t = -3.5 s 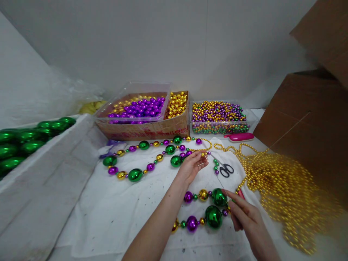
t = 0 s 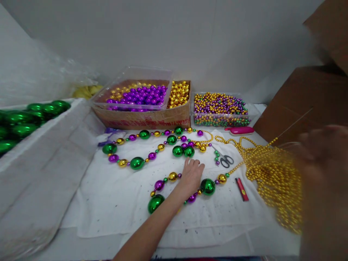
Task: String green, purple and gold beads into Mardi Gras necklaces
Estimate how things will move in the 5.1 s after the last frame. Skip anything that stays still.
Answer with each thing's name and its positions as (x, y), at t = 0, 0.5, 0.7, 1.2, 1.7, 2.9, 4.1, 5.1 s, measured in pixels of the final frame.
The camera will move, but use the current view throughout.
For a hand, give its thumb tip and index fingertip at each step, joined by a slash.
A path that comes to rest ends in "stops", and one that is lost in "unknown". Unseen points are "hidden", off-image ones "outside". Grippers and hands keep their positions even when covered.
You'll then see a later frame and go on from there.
partly strung green, purple and gold necklace: (191, 197) (185, 200) (191, 206) (199, 207) stops
long beading needle: hidden (264, 131) (240, 137) (241, 158) (240, 161) (237, 165) (212, 186) (211, 186)
medium purple bead: (191, 145) (191, 145) (191, 145) (191, 145) (191, 145) hidden (191, 160) (197, 165)
left hand: (198, 172)/(204, 169) (221, 199)/(229, 187) (236, 224)/(241, 206) (210, 160)/(212, 159) (214, 159)/(216, 158) (193, 144)/(193, 142) (187, 158)/(191, 158) (192, 161)/(199, 161)
right hand: (339, 133)/(327, 138) (271, 131)/(266, 131) (239, 152)/(236, 153) (245, 174)/(243, 172) (248, 182)/(245, 181) (243, 182)/(239, 181) (227, 207)/(223, 207) (225, 206)/(221, 207)

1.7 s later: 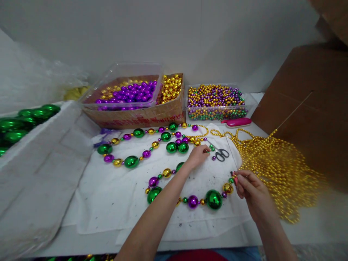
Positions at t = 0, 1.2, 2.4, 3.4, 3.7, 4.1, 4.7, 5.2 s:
long beading needle: (232, 155) (229, 159) (203, 182) (202, 182) (201, 181) (203, 181) (201, 179) (202, 178)
medium purple bead: (185, 141) hidden (182, 157) (188, 161) (186, 161) stops
left hand: (208, 154)/(210, 152) (187, 140)/(187, 138) (178, 154)/(181, 154) (182, 157)/(189, 158) (182, 157)/(189, 156) (181, 159)/(188, 152) (180, 158)/(185, 154) (180, 158)/(185, 154)
right hand: (239, 176)/(236, 175) (234, 176)/(232, 175) (215, 203)/(214, 202) (214, 202)/(212, 202) (213, 200)/(210, 199) (213, 199)/(210, 198) (212, 201)/(210, 198) (214, 199)/(211, 193)

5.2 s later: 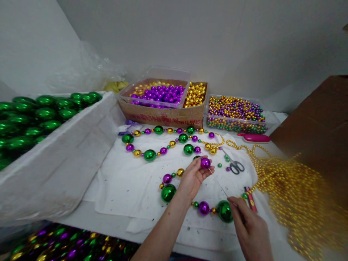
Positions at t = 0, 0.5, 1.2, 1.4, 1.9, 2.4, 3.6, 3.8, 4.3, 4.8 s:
long beading needle: (219, 184) (226, 181) (227, 164) (234, 166) (242, 172) (239, 179) (230, 180) (238, 180) (233, 177) (222, 181)
medium purple bead: (205, 164) (215, 169) (225, 175) (229, 184) (231, 191) stops
small green bead: (220, 165) (220, 165) (220, 165) (219, 164) (219, 161) (218, 158) (220, 164) (235, 172) (239, 190) (232, 198)
left hand: (201, 160)/(206, 157) (210, 165)/(215, 166) (227, 151)/(237, 150) (224, 151)/(233, 153) (225, 167)/(228, 163) (217, 157)/(221, 155) (225, 163)/(221, 165) (229, 161)/(231, 160) (221, 153)/(221, 147) (206, 150)/(211, 148)
right hand: (230, 208)/(226, 202) (233, 193)/(229, 188) (230, 172)/(225, 169) (238, 174)/(232, 175) (255, 184)/(247, 181) (253, 194)/(245, 191) (243, 198)/(238, 198) (244, 194)/(239, 191) (241, 199)/(237, 197) (233, 207)/(230, 208)

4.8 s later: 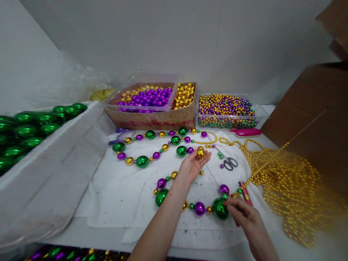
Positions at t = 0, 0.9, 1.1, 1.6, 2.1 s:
medium gold bead: (201, 152) (201, 155) (201, 155) (204, 157) (206, 159)
left hand: (197, 150)/(202, 149) (196, 152)/(202, 150) (196, 152)/(202, 150) (200, 154)/(204, 154) (202, 156)/(205, 156)

